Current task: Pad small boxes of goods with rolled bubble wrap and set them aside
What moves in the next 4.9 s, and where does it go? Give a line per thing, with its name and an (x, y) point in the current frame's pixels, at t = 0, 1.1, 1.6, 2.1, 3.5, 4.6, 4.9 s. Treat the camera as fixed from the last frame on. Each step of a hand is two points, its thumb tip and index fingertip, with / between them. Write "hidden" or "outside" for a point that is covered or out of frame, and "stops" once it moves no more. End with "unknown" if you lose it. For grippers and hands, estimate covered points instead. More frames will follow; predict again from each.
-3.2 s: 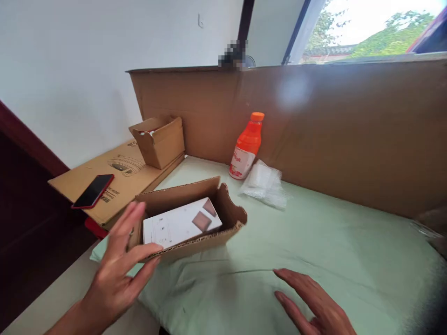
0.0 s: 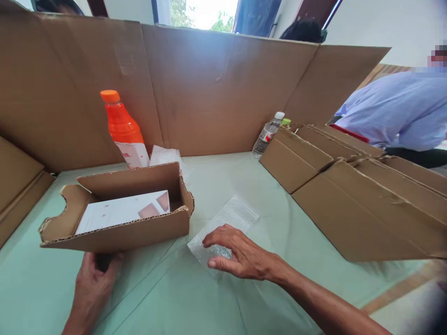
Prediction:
small cardboard box with white product carton: (119, 214) hidden hidden (94, 236) (161, 192) stops
bubble wrap sheet: (225, 231) (221, 238) (221, 238) (221, 238) (181, 324) outside outside
bubble wrap sheet: (166, 158) (166, 158) (198, 180) (214, 199) (213, 233) (197, 268) (222, 254)
right hand: (208, 262)/(201, 245) (178, 186)/(166, 177) (224, 191)/(211, 192) (176, 248)/(164, 216) (216, 259)/(210, 250) (207, 230)/(209, 223) (233, 228)/(239, 212)

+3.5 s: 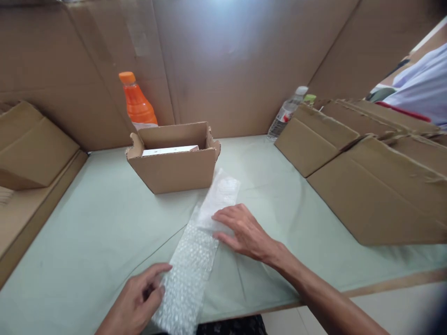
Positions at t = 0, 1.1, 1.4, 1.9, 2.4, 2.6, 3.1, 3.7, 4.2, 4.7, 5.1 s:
bubble wrap sheet: (189, 270) (149, 304) (161, 292) (262, 228) (239, 207) (234, 200) (236, 205) stops
bubble wrap sheet: (219, 200) (204, 232) (224, 214) (362, 251) (273, 256) (249, 239) (244, 233) (246, 236) (244, 233) (242, 221) (241, 218)
left hand: (165, 283)/(172, 269) (130, 307)/(137, 291) (144, 284)/(149, 276) (244, 194)/(250, 186) (227, 224)/(229, 214) (218, 225)/(220, 215) (220, 236)/(235, 232) (209, 260)/(234, 254) (224, 245)/(236, 247) (229, 225)/(230, 212) (227, 225)/(230, 207)
right hand: (221, 224)/(215, 218) (215, 204)/(218, 198) (237, 195)/(244, 182) (388, 209)/(381, 185) (288, 217)/(283, 204) (254, 205)/(252, 196) (241, 205)/(236, 194) (239, 209)/(238, 186) (273, 271)/(253, 239) (250, 227)/(250, 211) (250, 243)/(238, 239)

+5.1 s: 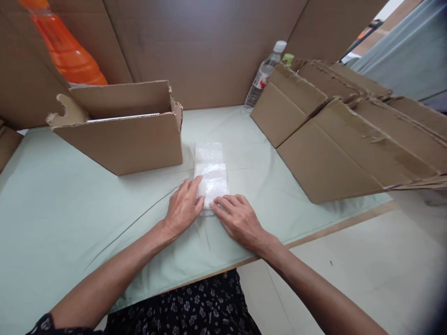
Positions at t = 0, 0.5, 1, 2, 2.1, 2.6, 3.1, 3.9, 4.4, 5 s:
small cardboard box with white product carton: (124, 131) (124, 131) (124, 131) (124, 131) (124, 131) (124, 131) (124, 131) (126, 119) (131, 121) (136, 125)
bubble wrap sheet: (210, 177) (212, 187) (211, 184) (204, 192) (198, 197) (182, 229) (163, 241) (161, 65) (178, 101) (179, 103)
bubble wrap sheet: (212, 189) (211, 203) (209, 200) (204, 192) (199, 197) (183, 228) (165, 240) (162, 66) (179, 102) (179, 104)
left hand: (200, 197)/(203, 179) (197, 212)/(205, 198) (200, 210)/(206, 196) (199, 198)/(195, 182) (198, 207)/(196, 188) (184, 242)/(175, 205) (160, 260)/(170, 229) (95, 130)/(98, 112) (93, 129)/(103, 122) (142, 101)/(152, 108)
right hand: (221, 211)/(211, 209) (224, 213)/(218, 211) (220, 209)/(210, 203) (212, 200)/(209, 186) (207, 212)/(203, 195) (180, 266)/(184, 199) (167, 257)/(168, 205) (151, 43)/(167, 49) (173, 93)/(181, 90) (176, 103)/(184, 95)

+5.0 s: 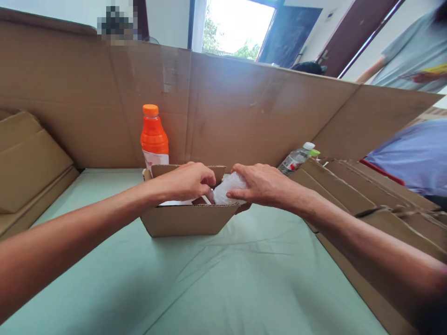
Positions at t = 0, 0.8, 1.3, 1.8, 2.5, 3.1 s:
small cardboard box with white product carton: (192, 207) (192, 207) (192, 207) (192, 207) (196, 226) (294, 203)
bubble wrap sheet: (229, 189) (224, 192) (220, 199) (222, 200) (239, 232) (320, 218)
bubble wrap sheet: (229, 189) (224, 192) (220, 199) (222, 200) (237, 232) (316, 217)
left hand: (205, 189)/(210, 194) (210, 193)/(222, 186) (210, 193)/(220, 191) (128, 223)/(122, 203) (159, 256)/(152, 239) (257, 205)/(252, 197)
right hand: (231, 192)/(235, 183) (223, 204)/(220, 194) (223, 208)/(218, 204) (256, 221)/(250, 211) (237, 259)/(236, 257) (297, 257)/(295, 240)

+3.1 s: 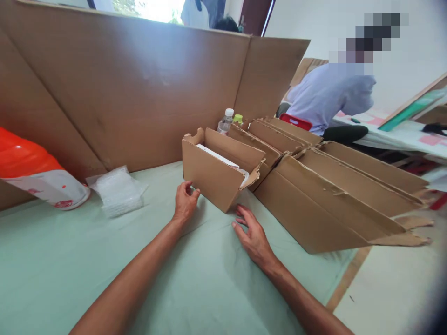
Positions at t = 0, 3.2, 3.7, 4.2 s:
small cardboard box with white product carton: (222, 170) (234, 155) stops
bubble wrap sheet: (119, 191) (119, 191) (119, 191) (129, 160)
left hand: (196, 184)/(191, 178) outside unknown
right hand: (234, 219)/(232, 203) (127, 320)/(122, 297) (139, 186)/(138, 184) (133, 149)/(134, 150)

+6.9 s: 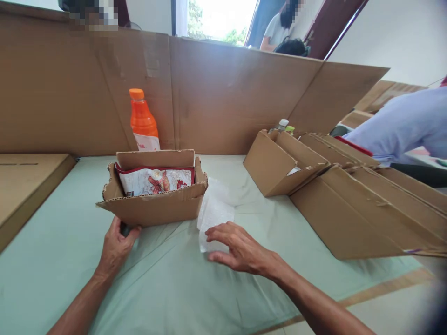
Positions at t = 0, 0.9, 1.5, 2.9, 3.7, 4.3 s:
small cardboard box with snack bags: (156, 192) (169, 160) stops
bubble wrap sheet: (215, 226) (215, 226) (216, 234) (215, 210) (213, 209) (209, 226)
bubble wrap sheet: (215, 210) (215, 210) (216, 221) (221, 209) (218, 209) (215, 227)
left hand: (140, 225)/(133, 216) (151, 189)/(142, 178) (198, 246)/(196, 253) (201, 217)/(203, 222) (193, 237)/(210, 224) (197, 241)/(202, 230)
right hand: (212, 251)/(209, 242) (208, 184)/(204, 175) (225, 199)/(226, 200) (238, 247)/(230, 238) (221, 229)/(213, 226) (227, 254)/(220, 240)

